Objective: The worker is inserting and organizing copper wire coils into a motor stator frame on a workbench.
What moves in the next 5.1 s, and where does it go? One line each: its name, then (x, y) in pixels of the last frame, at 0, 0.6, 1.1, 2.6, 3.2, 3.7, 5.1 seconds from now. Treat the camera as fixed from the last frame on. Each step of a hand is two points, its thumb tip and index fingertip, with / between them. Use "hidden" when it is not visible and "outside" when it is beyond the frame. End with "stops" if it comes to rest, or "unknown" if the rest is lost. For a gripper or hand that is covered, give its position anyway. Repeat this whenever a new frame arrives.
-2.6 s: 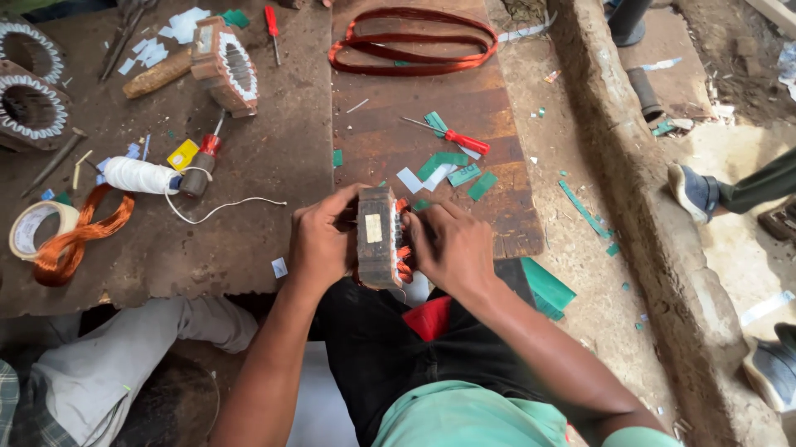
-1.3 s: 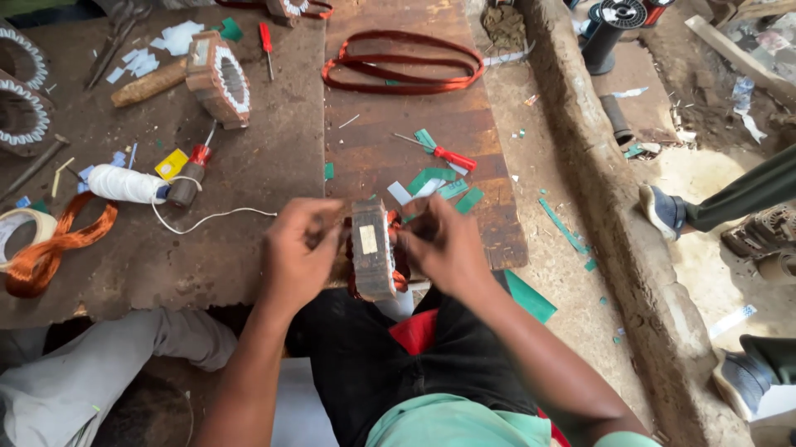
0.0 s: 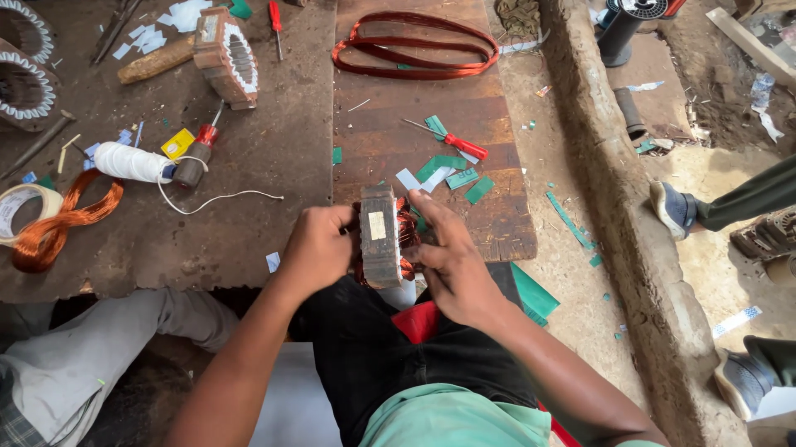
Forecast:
left hand: (365, 229)/(369, 241) (360, 244)/(348, 237) (357, 242)/(357, 228) (373, 239)/(379, 224) (386, 220)/(375, 191) (385, 219)/(372, 192) (354, 229)/(363, 191)
right hand: (429, 270)/(408, 259) (424, 256)/(408, 239) (410, 229)/(416, 214) (408, 214)/(415, 196) (409, 213)/(415, 201) (408, 216)/(412, 199) (409, 222)/(420, 218)

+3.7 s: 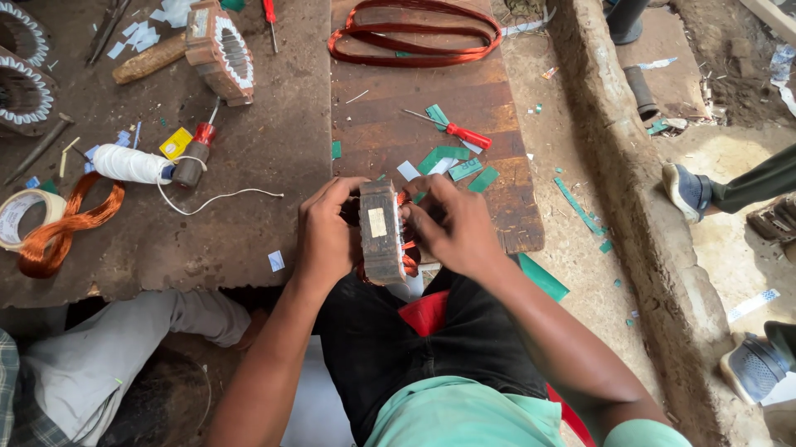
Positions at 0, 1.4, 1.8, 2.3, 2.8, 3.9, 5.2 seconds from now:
motor stator with copper coils: (382, 231) (384, 232) (385, 233) (386, 233) (380, 225) (389, 211) (396, 212)
left hand: (385, 211)/(371, 184) (355, 222)/(362, 182) (358, 221)/(364, 191) (359, 218)/(364, 186) (379, 211)/(387, 191) (359, 212)/(374, 211) (373, 221)/(389, 210)
right hand: (409, 207)/(413, 190) (410, 213)/(421, 208) (409, 212)/(424, 201) (411, 215)/(419, 194) (433, 239)/(431, 205) (427, 260)/(415, 252) (427, 243)/(421, 241)

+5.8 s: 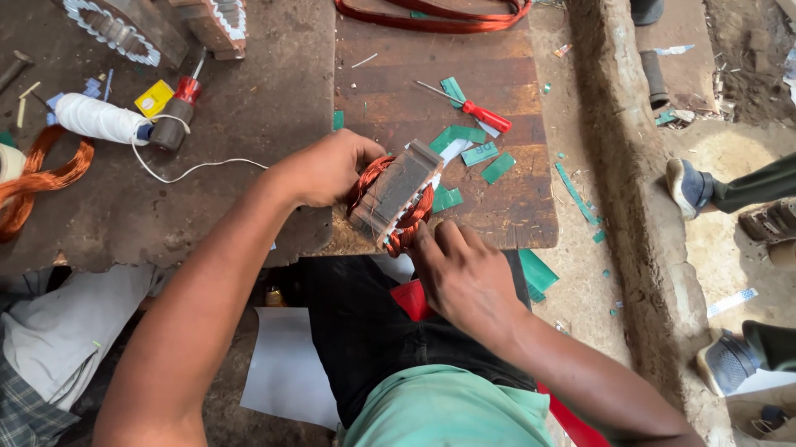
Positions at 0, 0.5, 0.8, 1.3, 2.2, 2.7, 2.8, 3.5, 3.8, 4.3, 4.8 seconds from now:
white insulation paper strip: (450, 153) (450, 153) (450, 153) (450, 153) (450, 153) (448, 164) (448, 166) (429, 283) (425, 283) (435, 286) (417, 225)
left hand: (383, 192)/(395, 185) (373, 182)/(387, 173) (379, 212)/(394, 179) (375, 201)/(397, 193) (376, 197)/(389, 186) (336, 161)/(335, 154) (315, 182)/(312, 173) (420, 295)/(422, 278) (410, 298)/(412, 287) (414, 299)/(417, 287) (355, 150)/(356, 150)
right hand: (419, 263)/(419, 229) (419, 258)/(416, 225) (418, 258)/(421, 231) (421, 252)/(418, 230) (402, 260)/(404, 236) (455, 193)/(457, 145) (458, 198)/(459, 140) (432, 298)/(436, 284) (431, 307)/(431, 290) (443, 301)/(448, 291) (430, 233)/(434, 229)

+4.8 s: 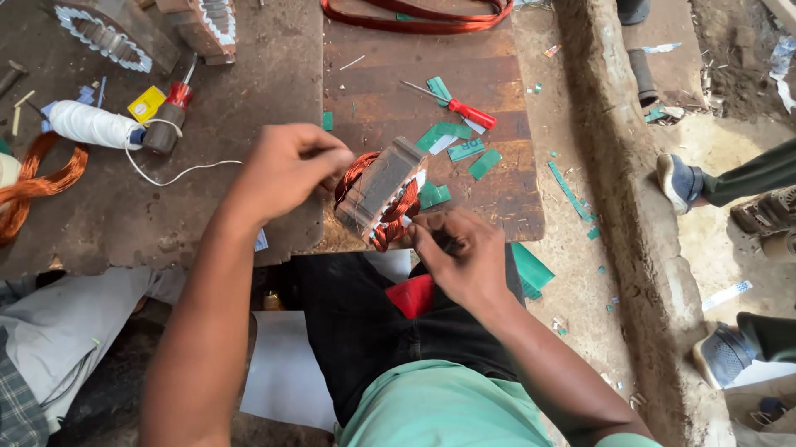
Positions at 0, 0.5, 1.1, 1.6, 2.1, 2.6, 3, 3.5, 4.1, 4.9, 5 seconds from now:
small red-handled screwdriver: (458, 107) (458, 107) (474, 99) (459, 242) (458, 252) (449, 256) (464, 254) (462, 243) (462, 241) (465, 151) (465, 151)
white insulation paper strip: (407, 222) (444, 187) (447, 195) stops
left hand: (343, 148)/(344, 149) (357, 191)/(356, 189) (356, 188)/(362, 182) (364, 190)/(369, 180) (366, 191)/(370, 180) (367, 190)/(371, 180) (364, 188)/(369, 178) (369, 188)/(373, 179) (368, 189)/(373, 178) (361, 192)/(370, 178) (362, 191)/(369, 179)
right hand: (417, 228)/(422, 225) (453, 195)/(456, 180) (478, 113)/(489, 104) (473, 253)/(473, 243) (466, 261)/(471, 249) (454, 264)/(453, 255) (475, 260)/(475, 251) (472, 248)/(470, 244) (472, 247)/(470, 234) (415, 253)/(400, 221) (412, 254)/(401, 224)

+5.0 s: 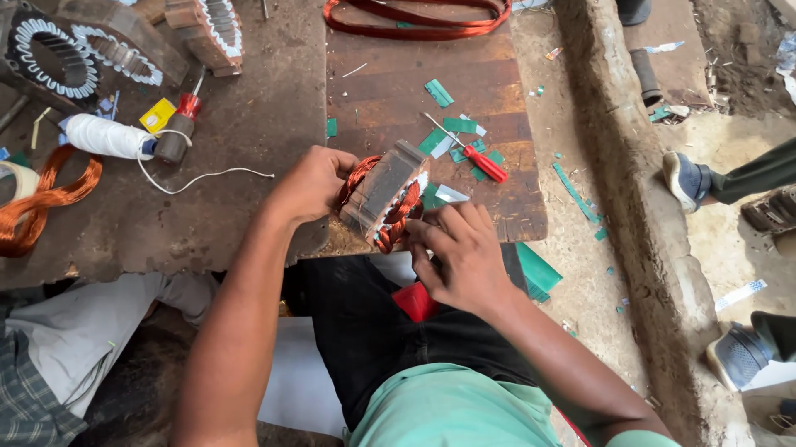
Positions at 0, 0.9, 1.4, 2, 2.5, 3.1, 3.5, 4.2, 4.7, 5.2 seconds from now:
white insulation paper strip: (451, 195) (428, 293) (421, 303) (408, 226) (410, 227) hidden hidden hidden hidden hidden
left hand: (367, 195)/(374, 183) (406, 307)/(413, 287) (402, 313)/(406, 292) (346, 160)/(346, 160) (365, 194)/(366, 193) (368, 190)/(371, 190) (367, 193)/(374, 187) (371, 190)/(377, 184) stops
right hand: (418, 255)/(406, 226) (434, 302)/(434, 290) (420, 319)/(420, 304) (415, 231)/(419, 225) (418, 233)/(427, 231) (414, 232)/(419, 228) (417, 232)/(417, 226) (409, 224)/(419, 220) (409, 232)/(421, 225) (411, 224)/(427, 219)

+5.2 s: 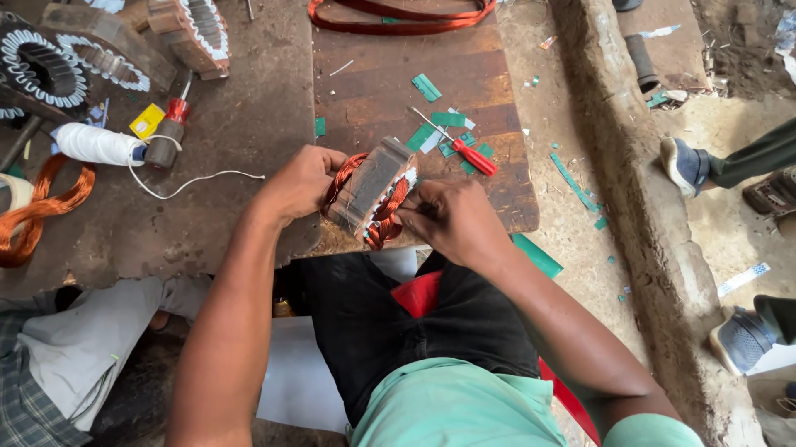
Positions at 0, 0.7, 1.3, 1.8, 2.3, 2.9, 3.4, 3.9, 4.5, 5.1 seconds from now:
motor stator with copper coils: (371, 192) (370, 191) (379, 178) (374, 189) (369, 187) (367, 184) (370, 183) (385, 181) (380, 187) (346, 195)
left hand: (361, 188)/(368, 178) (362, 186)/(370, 176) (393, 171)/(376, 134) (378, 190)/(364, 156) (376, 186)/(362, 151) (373, 184)/(358, 155) (368, 184)/(359, 149) (396, 134)/(384, 132) (376, 152)/(351, 200) (309, 139)/(322, 193)
right hand: (399, 219)/(416, 214) (409, 241)/(395, 220) (391, 246)/(379, 226) (400, 256)/(376, 243) (411, 241)/(382, 222) (412, 241)/(386, 221) (416, 238)/(392, 225) (432, 249)/(431, 245) (381, 251)/(371, 228) (376, 236)/(393, 182)

